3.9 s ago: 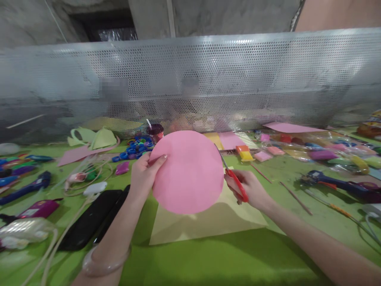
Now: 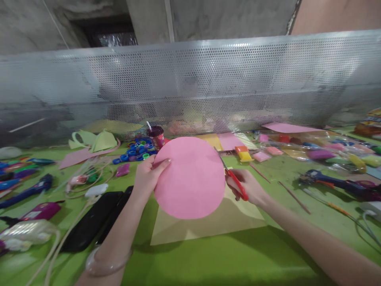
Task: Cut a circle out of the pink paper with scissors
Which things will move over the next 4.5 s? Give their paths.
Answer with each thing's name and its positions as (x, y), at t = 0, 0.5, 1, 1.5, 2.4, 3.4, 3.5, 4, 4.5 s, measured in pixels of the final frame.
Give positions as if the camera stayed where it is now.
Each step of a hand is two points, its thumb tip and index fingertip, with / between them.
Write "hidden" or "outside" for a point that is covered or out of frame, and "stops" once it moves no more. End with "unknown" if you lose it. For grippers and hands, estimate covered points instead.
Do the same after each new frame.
pink paper circle: (189, 177) (190, 188) (192, 193) (186, 190) (197, 221) (190, 159) (190, 159) (194, 162) (194, 161)
red-handled scissors: (228, 172) (233, 165) (231, 164) (231, 170) (232, 168) (234, 166) (233, 168) stops
left hand: (170, 160)/(168, 155) (175, 164)/(173, 161) (178, 167)/(178, 162) (172, 165)/(172, 160) (190, 183)/(191, 181) (168, 158)/(167, 157) (169, 158)/(168, 158) (172, 160)/(171, 161) (172, 160)/(172, 161)
right hand: (225, 179)/(231, 186) (224, 170)/(232, 177) (223, 173)/(225, 173) (228, 178)/(232, 180) (225, 176)/(224, 174) (226, 170)/(233, 176) (226, 172)/(233, 178) (225, 175)/(230, 180) (224, 176)/(230, 182)

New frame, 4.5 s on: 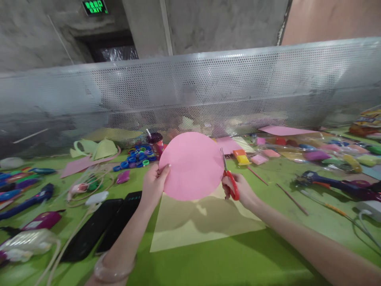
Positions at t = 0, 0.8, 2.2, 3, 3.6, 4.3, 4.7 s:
pink paper circle: (192, 166) (192, 167) (191, 166) (190, 167) (189, 167) (183, 166) (188, 169)
left hand: (170, 165)/(170, 166) (171, 166)/(170, 166) (169, 165)/(168, 164) (169, 165)/(167, 163) (167, 164)/(166, 163) (161, 163)/(159, 161) (165, 165)/(164, 161)

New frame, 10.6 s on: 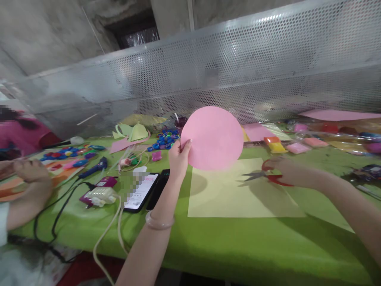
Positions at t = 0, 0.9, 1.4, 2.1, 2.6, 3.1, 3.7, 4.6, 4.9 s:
pink paper circle: (212, 138) (213, 142) (212, 140) (213, 140) (213, 140) (214, 140) (213, 141) (228, 173) (233, 193)
red-handled scissors: (263, 173) (261, 171) (256, 177) (254, 175) (253, 165) (260, 160) (261, 161) (264, 156) (265, 154)
left hand: (191, 141)/(191, 143) (194, 142)/(194, 144) (193, 141)/(192, 147) (193, 141)/(193, 146) (193, 141)/(193, 145) (194, 141)/(194, 145) (194, 141)/(193, 146) (209, 155)/(209, 155) (216, 166)/(215, 169)
right hand: (268, 173)/(264, 171) (267, 171)/(261, 169) (265, 177)/(258, 174) (263, 173)/(256, 171) (260, 163)/(258, 161) (258, 163)/(262, 158) (255, 168)/(261, 160) unknown

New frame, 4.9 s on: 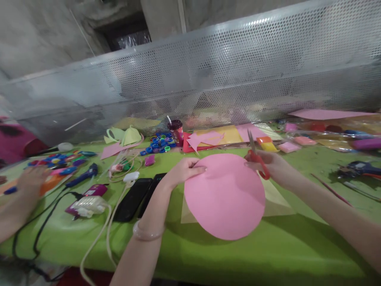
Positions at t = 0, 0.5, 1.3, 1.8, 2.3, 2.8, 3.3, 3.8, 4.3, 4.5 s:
pink paper circle: (224, 195) (230, 166) (213, 158) (213, 159) (213, 159) (213, 160) (214, 160) (211, 158) stops
red-handled scissors: (255, 155) (268, 145) (252, 159) (252, 160) (251, 161) (251, 160) (251, 160) (251, 159) (257, 152) (257, 154)
left hand: (207, 168)/(207, 172) (205, 158)/(206, 157) (192, 148)/(190, 152) (192, 148)/(191, 148) (192, 148)/(191, 149) (193, 149)/(191, 149) (193, 149)/(191, 150) (191, 148)/(190, 150) (188, 147)/(187, 147) (189, 147)/(188, 147)
right hand: (246, 164)/(248, 161) (254, 155)/(254, 153) (249, 166)/(255, 173) (249, 169)/(256, 174) (248, 169)/(255, 173) (248, 170)/(256, 174) (249, 169)/(256, 173) (244, 168)/(248, 172) (253, 157)/(255, 165) (255, 158)/(256, 166)

